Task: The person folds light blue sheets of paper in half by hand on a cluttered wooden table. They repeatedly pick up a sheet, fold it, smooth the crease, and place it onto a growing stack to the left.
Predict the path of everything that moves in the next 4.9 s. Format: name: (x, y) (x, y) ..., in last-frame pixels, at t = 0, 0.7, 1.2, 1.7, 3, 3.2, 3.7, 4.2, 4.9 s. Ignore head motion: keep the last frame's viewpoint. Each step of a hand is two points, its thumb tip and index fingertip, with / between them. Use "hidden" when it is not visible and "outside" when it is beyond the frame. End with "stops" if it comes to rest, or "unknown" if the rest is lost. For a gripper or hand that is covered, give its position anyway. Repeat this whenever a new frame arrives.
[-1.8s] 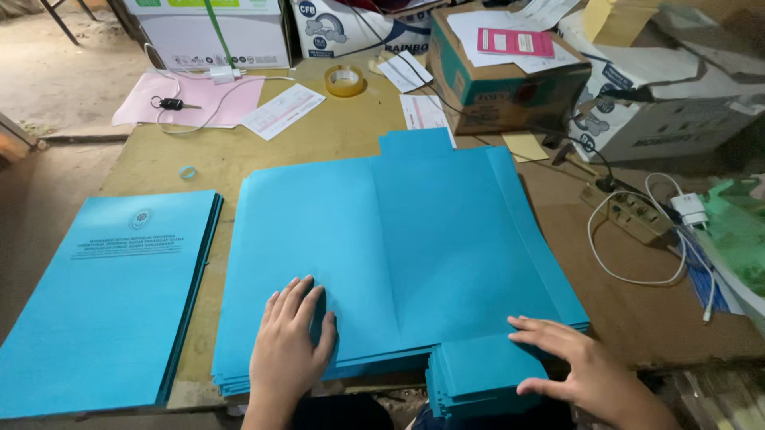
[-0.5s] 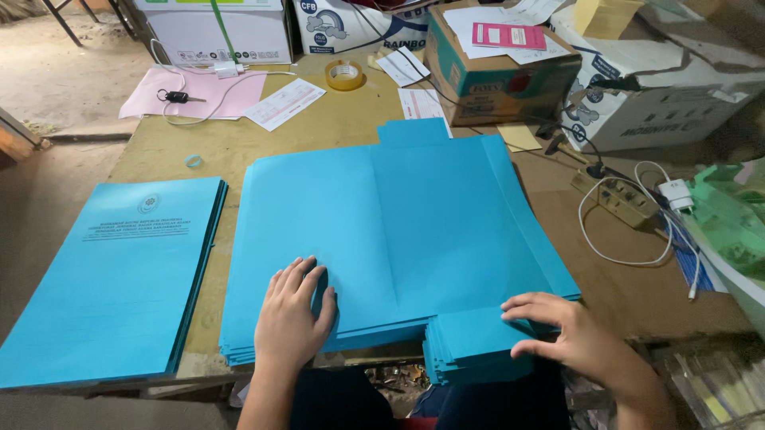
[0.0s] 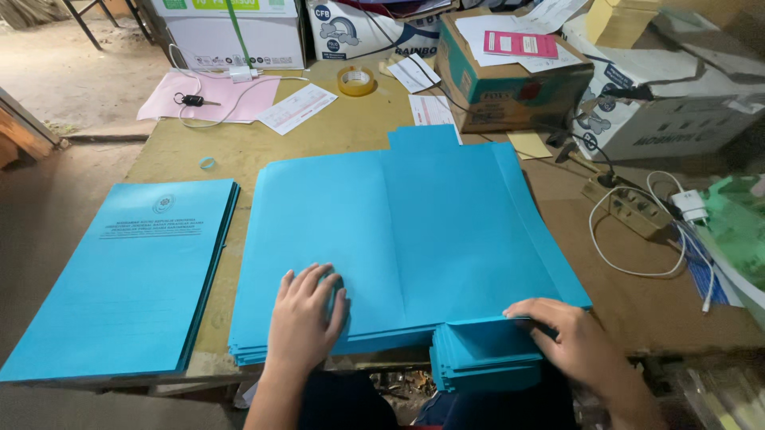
light blue paper folder: (398, 242) (395, 235) (385, 232) (382, 245) (414, 249) (414, 252) (401, 249) (389, 254) (407, 266)
left hand: (343, 294)/(341, 280) (434, 290)/(426, 294) (454, 312)/(444, 322) (459, 339)/(459, 342) (415, 356)/(437, 351) (421, 360)/(435, 351) (367, 347)/(400, 355) (309, 354)/(320, 355) (237, 284)/(256, 293)
right hand: (532, 329)/(505, 317) (495, 319)/(481, 306) (460, 326)/(455, 317) (505, 356)/(499, 341) (494, 347)/(501, 342) (484, 383)/(470, 347) (527, 329)/(508, 319) (586, 302)/(573, 294) (542, 278)/(534, 281)

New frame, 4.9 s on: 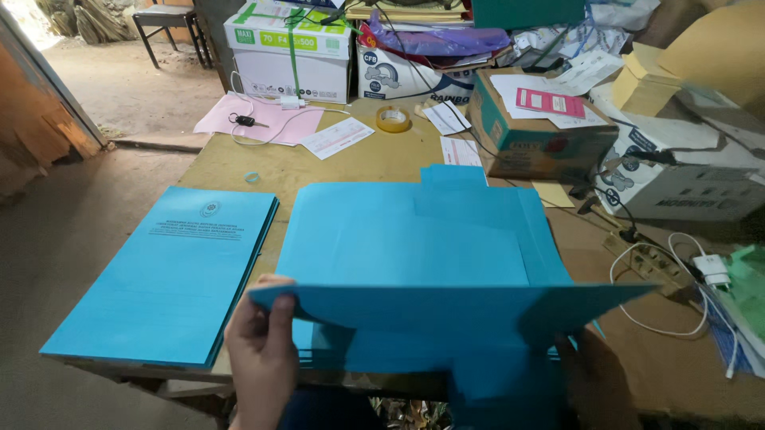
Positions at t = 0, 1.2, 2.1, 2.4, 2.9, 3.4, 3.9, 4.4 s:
light blue paper folder: (430, 299) (424, 272) (427, 273) (430, 272) (447, 278) (464, 195) (208, 206) (197, 268)
left hand: (288, 292)/(300, 302) (390, 250)/(373, 226) (392, 253)/(374, 225) (392, 254)/(375, 226) (465, 368)/(470, 304) (330, 279)/(332, 264) (48, 269)/(20, 241) (69, 370)/(76, 331)
right hand: (560, 328)/(551, 331) (435, 265)/(440, 230) (519, 343)/(533, 326) (527, 303)/(548, 290) (571, 312)/(564, 288) (482, 298)/(504, 254) (255, 269)/(256, 252) (233, 309)/(262, 283)

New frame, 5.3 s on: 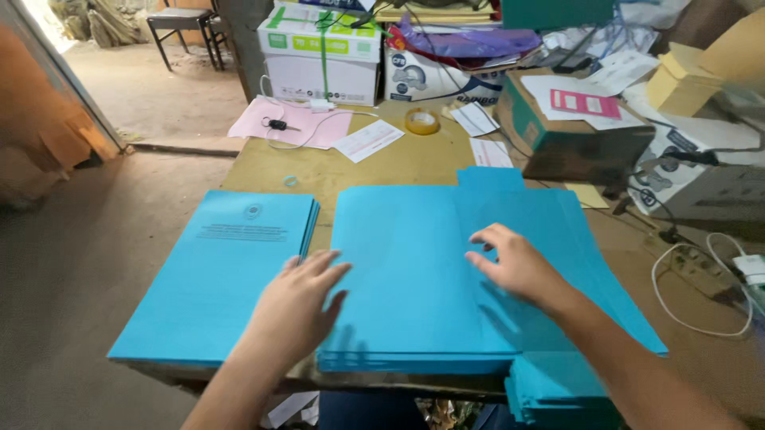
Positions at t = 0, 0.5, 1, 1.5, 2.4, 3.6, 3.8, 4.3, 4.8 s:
left hand: (343, 294)/(347, 267) (458, 212)/(449, 194) (431, 203)/(433, 187) (439, 203)/(418, 189) (450, 204)/(429, 188) (449, 205)/(429, 189) (449, 205)/(428, 189) (485, 221)/(478, 199) (488, 217)/(479, 206)
right hand: (467, 257)/(467, 245) (501, 228)/(507, 203) (503, 207)/(509, 193) (501, 205)/(508, 184) (506, 200)/(524, 182) (491, 210)/(494, 188) (482, 219)/(480, 195) (494, 210)/(485, 192) (493, 207)/(490, 185)

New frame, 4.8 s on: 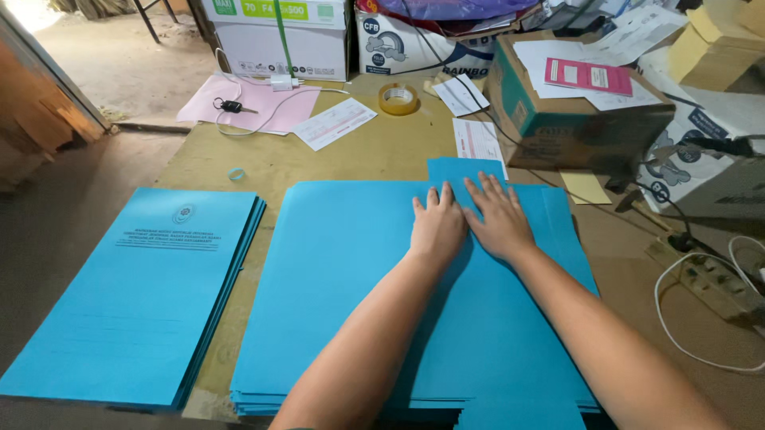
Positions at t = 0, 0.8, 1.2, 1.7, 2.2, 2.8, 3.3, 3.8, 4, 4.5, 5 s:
light blue paper folder: (428, 284) (445, 298) (448, 301) (444, 300) (443, 301) (442, 299) (430, 293) (427, 295) stops
left hand: (462, 222)/(452, 206) (468, 227)/(465, 200) (468, 227)/(464, 200) (468, 227)/(464, 200) (468, 227)/(463, 200) (474, 236)/(466, 202) stops
right hand: (467, 210)/(466, 182) (541, 198)/(557, 188) (548, 200)/(570, 177) (561, 201)/(579, 173) (557, 199)/(569, 171) (541, 219)/(554, 202) (558, 268)/(540, 236) (524, 223)/(529, 196) (519, 216)/(530, 191) (571, 364)/(576, 314) (547, 326)/(557, 277)

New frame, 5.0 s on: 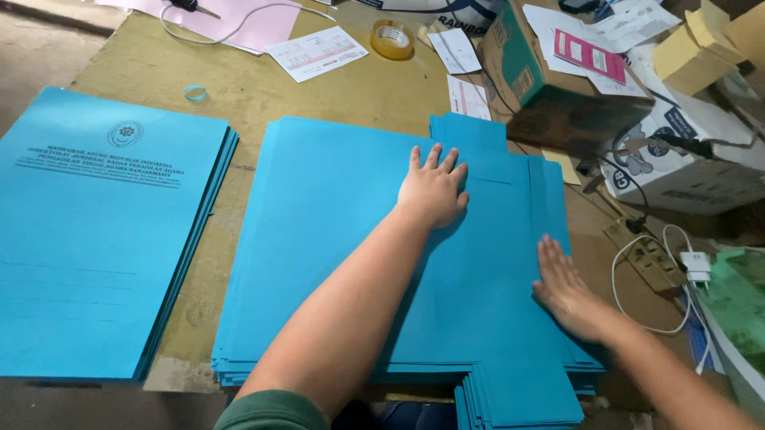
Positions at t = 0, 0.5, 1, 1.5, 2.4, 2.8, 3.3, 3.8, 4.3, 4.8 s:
left hand: (470, 195)/(466, 164) (467, 195)/(463, 164) (467, 193)/(462, 163) (467, 193)/(462, 163) (467, 194)/(462, 165) (467, 194)/(463, 165) (467, 195)/(462, 166) (467, 194)/(463, 165) (494, 256)/(486, 192) (497, 326)/(511, 233)
right hand: (534, 288)/(542, 243) (524, 357)/(517, 294) (551, 412)/(526, 338) (530, 424)/(518, 337) (545, 416)/(524, 353) outside/(520, 367) (532, 429)/(514, 359) (564, 380)/(537, 355) (524, 358)/(511, 325) (535, 327)/(547, 271)

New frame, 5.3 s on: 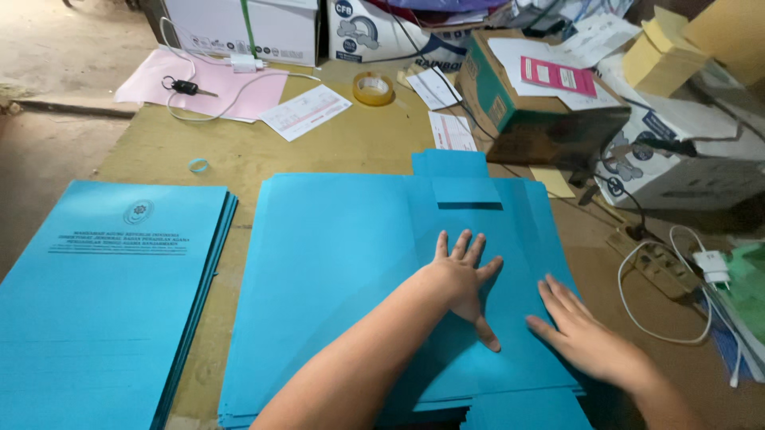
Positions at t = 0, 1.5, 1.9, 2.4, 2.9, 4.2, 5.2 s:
light blue paper folder: (412, 287) (416, 291) (329, 300) (313, 308) (329, 305) (291, 227) (98, 318)
left hand: (495, 352)/(503, 259) (383, 292)/(388, 312) (208, 263)/(287, 262) (236, 396)/(261, 350) (216, 378)/(202, 334) outside outside
right hand: (533, 311)/(540, 279) (569, 231)/(516, 235) (337, 351)/(344, 285) outside/(348, 352) outside/(349, 348) (313, 402)/(326, 407) (204, 321)/(215, 320)

